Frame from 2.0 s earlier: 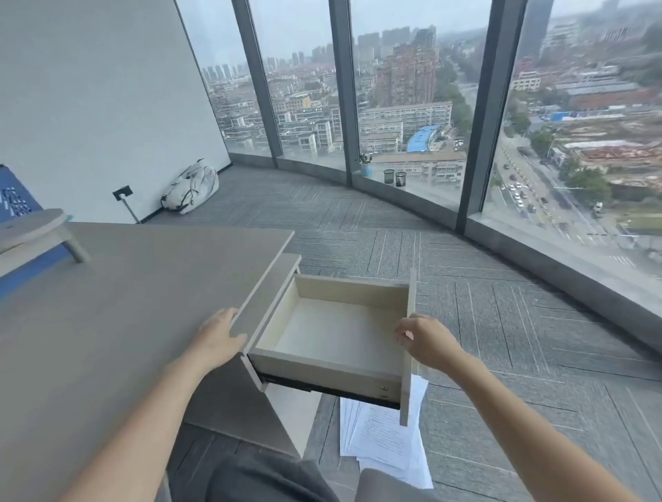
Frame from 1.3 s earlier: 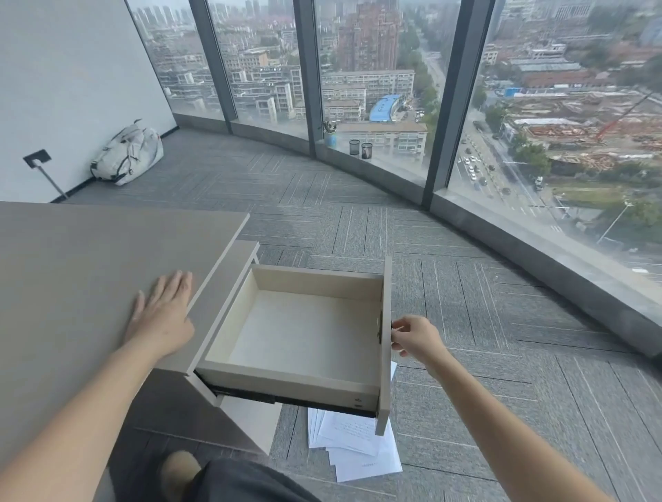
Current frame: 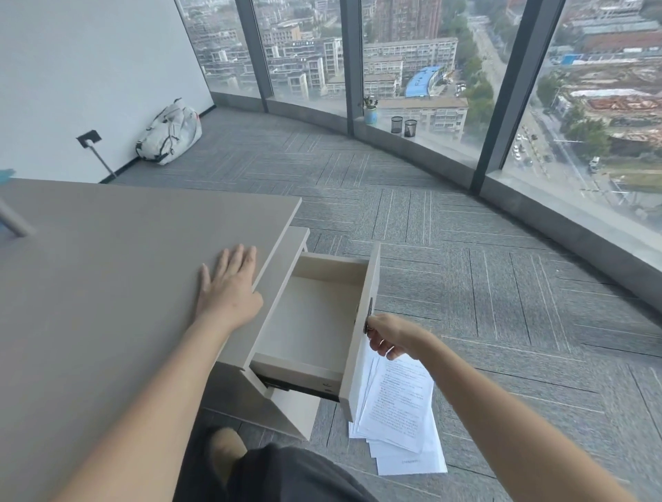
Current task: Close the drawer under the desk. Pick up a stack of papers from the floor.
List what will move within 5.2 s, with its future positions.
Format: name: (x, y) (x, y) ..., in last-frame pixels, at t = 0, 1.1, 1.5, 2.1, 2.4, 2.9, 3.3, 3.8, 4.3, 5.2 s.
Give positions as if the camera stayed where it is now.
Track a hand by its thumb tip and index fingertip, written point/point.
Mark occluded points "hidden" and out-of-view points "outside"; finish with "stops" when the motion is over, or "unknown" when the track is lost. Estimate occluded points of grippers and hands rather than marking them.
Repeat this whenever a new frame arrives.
light wooden drawer: (321, 326) (290, 314) (283, 312) (283, 310) stops
left hand: (249, 289)/(248, 243) (250, 290)/(249, 244) (249, 290)/(248, 245) (249, 290)/(248, 244) (249, 289)/(247, 244) (254, 290)/(247, 245) (275, 288)/(271, 259) (347, 280)/(348, 265) (404, 287)/(405, 281) (373, 377)/(376, 380)
right hand: (371, 328)/(371, 337) (299, 318)/(300, 324) (291, 317)/(290, 321) (290, 312)/(290, 324) (293, 309)/(298, 313) (292, 313)/(297, 311) (319, 311)/(325, 305) (415, 296)/(415, 279) (484, 303)/(486, 288) (425, 358)/(428, 358)

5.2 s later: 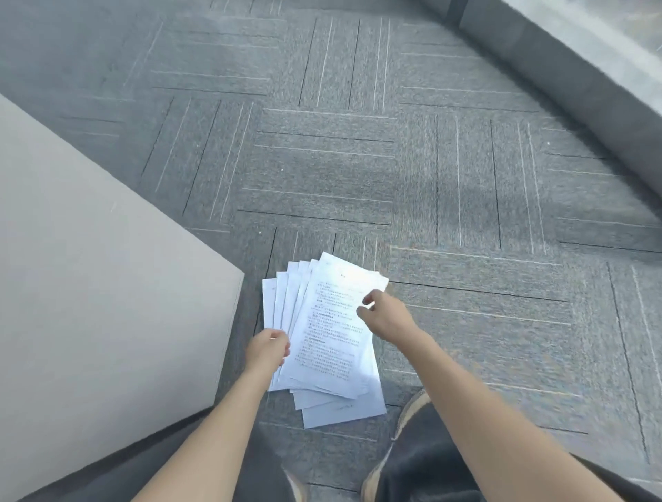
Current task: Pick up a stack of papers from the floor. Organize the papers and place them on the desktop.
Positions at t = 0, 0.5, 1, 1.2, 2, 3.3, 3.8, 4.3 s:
stack of printed papers: (327, 336) (327, 336) (327, 336) (332, 333) (325, 335) (189, 123) hidden hidden
left hand: (281, 338)/(289, 339) (273, 333)/(273, 330) (273, 330)/(272, 326) (286, 337)/(281, 333) (298, 340)/(281, 338) (55, 111)/(77, 89) unknown
right hand: (359, 307)/(365, 302) (369, 330)/(370, 330) (362, 332)/(371, 333) (366, 335)/(370, 328) (349, 328)/(349, 322) (300, 93)/(282, 52) unknown

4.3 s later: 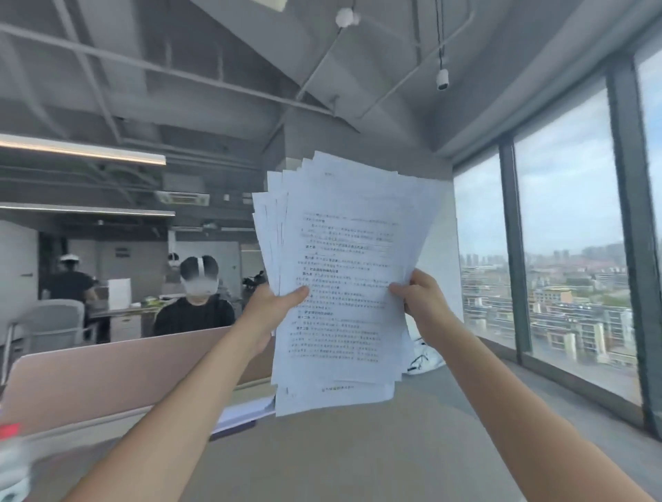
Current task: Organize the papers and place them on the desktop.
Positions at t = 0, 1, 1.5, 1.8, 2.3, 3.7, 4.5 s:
stack of printed papers: (341, 285) (254, 385) (243, 409) (244, 426) (247, 431) (257, 446) (260, 440)
left hand: (309, 292)/(307, 282) (226, 410)/(226, 402) (221, 419)/(217, 411) (223, 427)/(221, 418) (226, 419)/(223, 415) (238, 447)/(236, 444) (235, 459)/(237, 459)
right hand: (395, 294)/(384, 278) (291, 391)/(288, 384) (275, 396)/(273, 385) (273, 393)/(275, 382) (273, 363)/(282, 332) (281, 422)/(286, 411) (286, 383)/(300, 353)

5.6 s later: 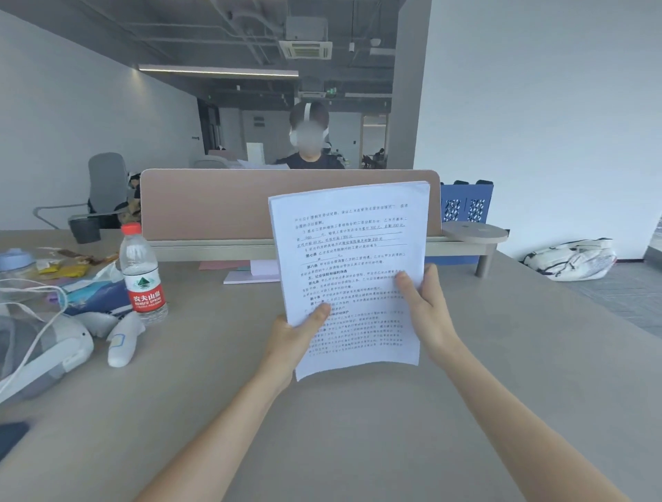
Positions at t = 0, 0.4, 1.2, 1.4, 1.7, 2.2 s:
stack of printed papers: (352, 277) (352, 289) (451, 315) (488, 319) (515, 320) (521, 309)
left hand: (328, 307)/(328, 306) (327, 319)/(330, 320) (414, 318)/(404, 291) (454, 320)/(458, 311) (485, 315)/(479, 312) (501, 309)/(492, 310)
right hand: (399, 272)/(403, 281) (395, 328)/(396, 326) (502, 327)/(491, 321) (540, 328)/(527, 324) (564, 318)/(557, 311) (566, 309)/(559, 304)

